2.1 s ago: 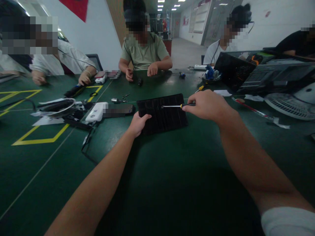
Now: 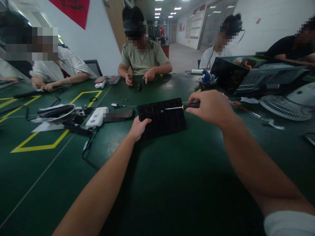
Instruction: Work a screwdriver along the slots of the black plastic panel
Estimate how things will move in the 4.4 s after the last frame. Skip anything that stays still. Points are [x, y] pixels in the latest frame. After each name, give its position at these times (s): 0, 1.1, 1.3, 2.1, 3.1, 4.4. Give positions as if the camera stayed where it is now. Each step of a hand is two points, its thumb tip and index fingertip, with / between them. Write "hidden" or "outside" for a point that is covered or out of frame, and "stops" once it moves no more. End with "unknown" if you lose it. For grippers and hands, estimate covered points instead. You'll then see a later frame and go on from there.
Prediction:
right hand: [188, 109]/[189, 105] [188, 107]/[183, 105] [189, 106]/[185, 105] [186, 110]/[185, 107] [185, 112]/[186, 111] [184, 113]/[186, 112]

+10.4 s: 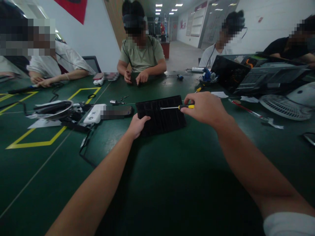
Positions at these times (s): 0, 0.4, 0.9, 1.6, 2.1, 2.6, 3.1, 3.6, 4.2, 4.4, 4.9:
right hand: [182, 109]/[184, 105] [184, 110]/[185, 107] [183, 109]/[186, 109] [186, 113]/[187, 109] [185, 112]/[186, 110] [182, 111]/[187, 115] [187, 110]/[187, 107] [186, 110]/[184, 106] stops

